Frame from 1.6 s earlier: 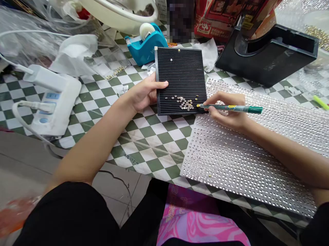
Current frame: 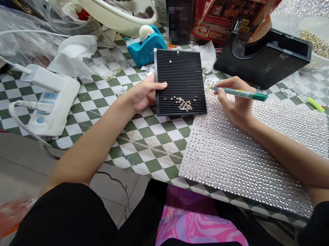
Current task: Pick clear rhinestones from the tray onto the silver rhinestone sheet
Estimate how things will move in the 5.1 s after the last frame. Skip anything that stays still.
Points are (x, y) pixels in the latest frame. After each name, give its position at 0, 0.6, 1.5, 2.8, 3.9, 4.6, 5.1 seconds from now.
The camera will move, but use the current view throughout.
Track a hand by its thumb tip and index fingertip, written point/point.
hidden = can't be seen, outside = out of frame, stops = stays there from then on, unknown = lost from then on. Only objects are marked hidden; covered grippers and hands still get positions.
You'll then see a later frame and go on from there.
green rhinestone picker pen: (239, 93) (221, 105) (240, 86) (242, 84) (239, 86) (236, 87) (217, 107)
right hand: (215, 90)/(213, 91) (202, 108)/(197, 106) (218, 82)/(216, 85) (222, 82)/(220, 86) (216, 86)/(217, 88) (214, 86)/(216, 88) (200, 107)/(193, 106)

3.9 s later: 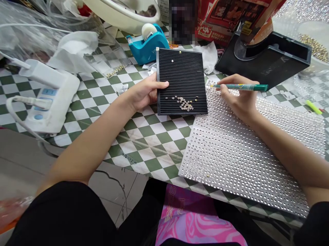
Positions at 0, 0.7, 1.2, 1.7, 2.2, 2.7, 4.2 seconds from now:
green rhinestone picker pen: (240, 87) (237, 88) (218, 107) (228, 100) (229, 99) (218, 106) (234, 88)
right hand: (217, 87)/(218, 89) (216, 86)/(217, 89) (201, 107)/(194, 105) (207, 97)/(202, 97) (207, 98)/(203, 96) (201, 105)/(194, 105) (214, 85)/(213, 89)

